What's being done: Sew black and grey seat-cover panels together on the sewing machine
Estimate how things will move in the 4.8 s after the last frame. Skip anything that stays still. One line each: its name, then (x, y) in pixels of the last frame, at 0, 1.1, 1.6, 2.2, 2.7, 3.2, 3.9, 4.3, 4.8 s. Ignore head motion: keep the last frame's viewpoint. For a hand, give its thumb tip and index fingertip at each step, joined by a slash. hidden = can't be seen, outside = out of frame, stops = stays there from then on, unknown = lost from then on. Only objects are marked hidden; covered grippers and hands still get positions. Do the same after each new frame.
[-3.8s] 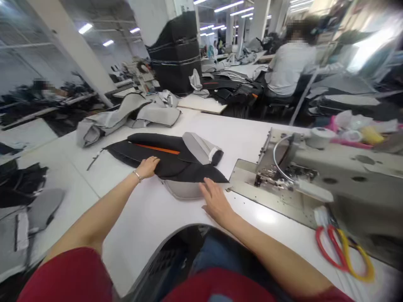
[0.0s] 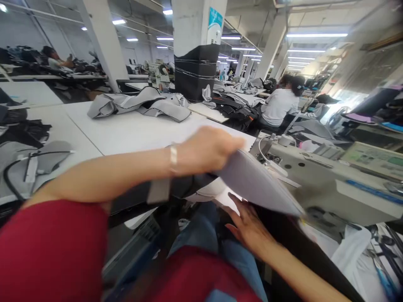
black seat-cover panel with orange stripe: (135, 197) (112, 177) (156, 181) (163, 169) (176, 167) (182, 167) (186, 167) (184, 167) (192, 183)
curved grey and black side panel: (258, 185) (139, 152) (143, 146) (169, 148) (179, 149) (183, 149) (185, 149) (183, 148) (193, 148)
left hand: (231, 147)/(229, 149) (211, 185)/(207, 175) (205, 161)/(203, 155) (233, 179)/(232, 181) (234, 180)/(238, 181) (238, 178)/(241, 180) (241, 177)/(244, 178) (244, 176)/(244, 178) (226, 170)/(226, 167)
right hand: (231, 222)/(226, 208) (232, 190)/(223, 176) (226, 188)/(223, 166) (226, 191)/(224, 188) (225, 190)/(226, 190) (228, 188)/(230, 188) (233, 186)/(232, 187) (234, 184)/(232, 182) (230, 190)/(228, 192)

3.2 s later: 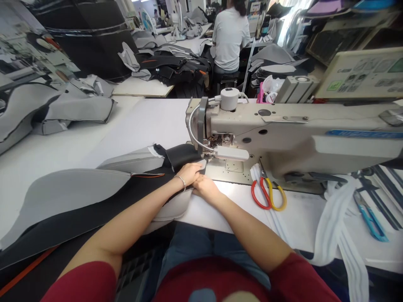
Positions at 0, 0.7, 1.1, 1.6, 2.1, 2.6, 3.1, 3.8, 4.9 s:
black seat-cover panel with orange stripe: (57, 250) (64, 247) (61, 248) (96, 259) (92, 266) (119, 245) (130, 241) (126, 266) (151, 249)
curved grey and black side panel: (76, 191) (80, 189) (78, 187) (85, 186) (104, 195) (111, 185) (118, 178) (128, 183) (132, 179)
left hand: (198, 172)/(204, 169) (201, 168)/(206, 166) (204, 165)/(207, 164) (173, 175)/(173, 170) (195, 200)/(195, 200) (200, 186)/(201, 184) (205, 169)/(204, 167) (203, 179)/(200, 179) (205, 167)/(205, 168)
right hand: (191, 190)/(194, 188) (195, 185)/(196, 185) (197, 180)/(194, 177) (187, 201)/(187, 202) (190, 210)/(189, 209) (196, 191)/(198, 192) (201, 174)/(204, 177) (197, 197)/(193, 192) (198, 182)/(196, 177)

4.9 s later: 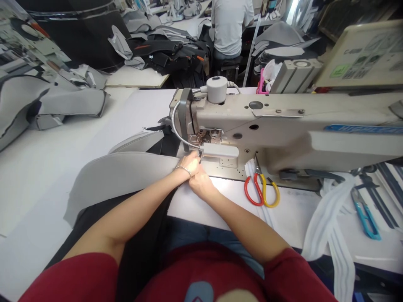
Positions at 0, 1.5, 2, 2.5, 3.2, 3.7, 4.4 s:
black seat-cover panel with orange stripe: (142, 243) (127, 245) (130, 251) (148, 253) (164, 254) (165, 247) (169, 246)
curved grey and black side panel: (123, 176) (134, 155) (121, 164) (114, 165) (113, 181) (116, 179) (125, 182)
left hand: (198, 163)/(199, 163) (193, 169)/(192, 169) (193, 171)/(196, 170) (197, 163)/(199, 163) (198, 167)/(197, 169) (198, 162)/(198, 165) (194, 161)/(195, 163)
right hand: (191, 178)/(189, 172) (148, 224)/(142, 223) (154, 227)/(142, 229) (170, 219)/(157, 225) (183, 232)/(172, 236) (190, 221)/(177, 228) (192, 213)/(180, 221)

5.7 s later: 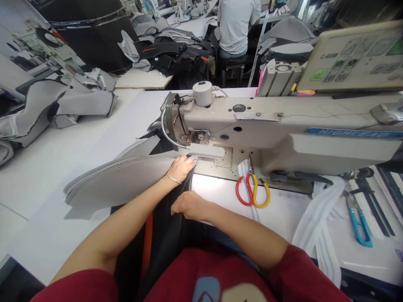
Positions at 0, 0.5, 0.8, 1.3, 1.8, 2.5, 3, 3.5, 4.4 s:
black seat-cover panel with orange stripe: (161, 231) (169, 225) (169, 223) (171, 220) (171, 220) (168, 217) (164, 214) (161, 220) (159, 215)
curved grey and black side panel: (123, 179) (129, 179) (126, 174) (130, 173) (143, 178) (147, 172) (152, 166) (155, 169) (163, 154)
left hand: (191, 165)/(195, 164) (195, 159)/(196, 158) (191, 163)/(194, 162) (194, 162)/(196, 160) (191, 167)/(191, 169) (188, 170)/(185, 172) (190, 165)/(190, 166) (188, 172)/(189, 176) (183, 168)/(187, 165)
right hand: (182, 209)/(172, 215) (189, 199)/(180, 205) (189, 199)/(180, 205) (192, 193)/(183, 197) (195, 188)/(186, 193) (194, 179)/(187, 184) (192, 183)/(186, 180) (186, 187)/(185, 189) (186, 184)/(180, 178)

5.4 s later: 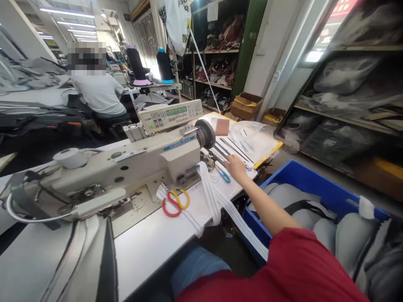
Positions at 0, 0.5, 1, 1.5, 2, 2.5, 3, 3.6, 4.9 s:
black seat-cover panel with orange stripe: (107, 268) (107, 268) (107, 268) (107, 268) outside outside outside outside outside
curved grey and black side panel: (63, 260) (63, 260) (63, 260) (63, 260) (49, 272) (40, 276) (26, 268) (19, 279) (12, 285)
white strip with dark edge: hidden (230, 153) (181, 151) (137, 287) (140, 244) (135, 255) (118, 265) (108, 271) (113, 268)
right hand: (224, 162)/(224, 159) (231, 159)/(233, 160) (207, 175)/(205, 178) (122, 267)/(110, 265) (128, 234)/(133, 236) (127, 240)/(130, 241) (111, 249)/(115, 252) (103, 249)/(106, 253) (102, 247)/(103, 248)

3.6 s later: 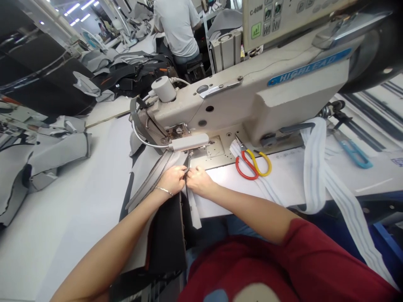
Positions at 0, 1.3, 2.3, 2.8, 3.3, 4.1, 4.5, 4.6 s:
black seat-cover panel with orange stripe: (164, 231) (167, 228) (173, 222) (168, 228) (136, 210) (138, 211) (138, 207) (138, 207)
curved grey and black side panel: (153, 172) (151, 173) (160, 171) (162, 167) (166, 170) stops
white strip with dark edge: (192, 197) (194, 196) (195, 195) (194, 190) (192, 183) hidden hidden hidden
left hand: (180, 179)/(183, 183) (178, 171)/(181, 163) (184, 163)/(187, 163) (171, 185)/(180, 174) (172, 191)/(185, 183) (192, 193)/(193, 190) (187, 192)/(189, 192) (187, 192)/(189, 193)
right hand: (189, 181)/(190, 184) (188, 179)/(188, 178) (189, 175)/(188, 177) (189, 177)/(189, 179) (181, 215)/(181, 208) (189, 222)/(186, 225) (201, 215)/(194, 209) (201, 216)/(195, 210)

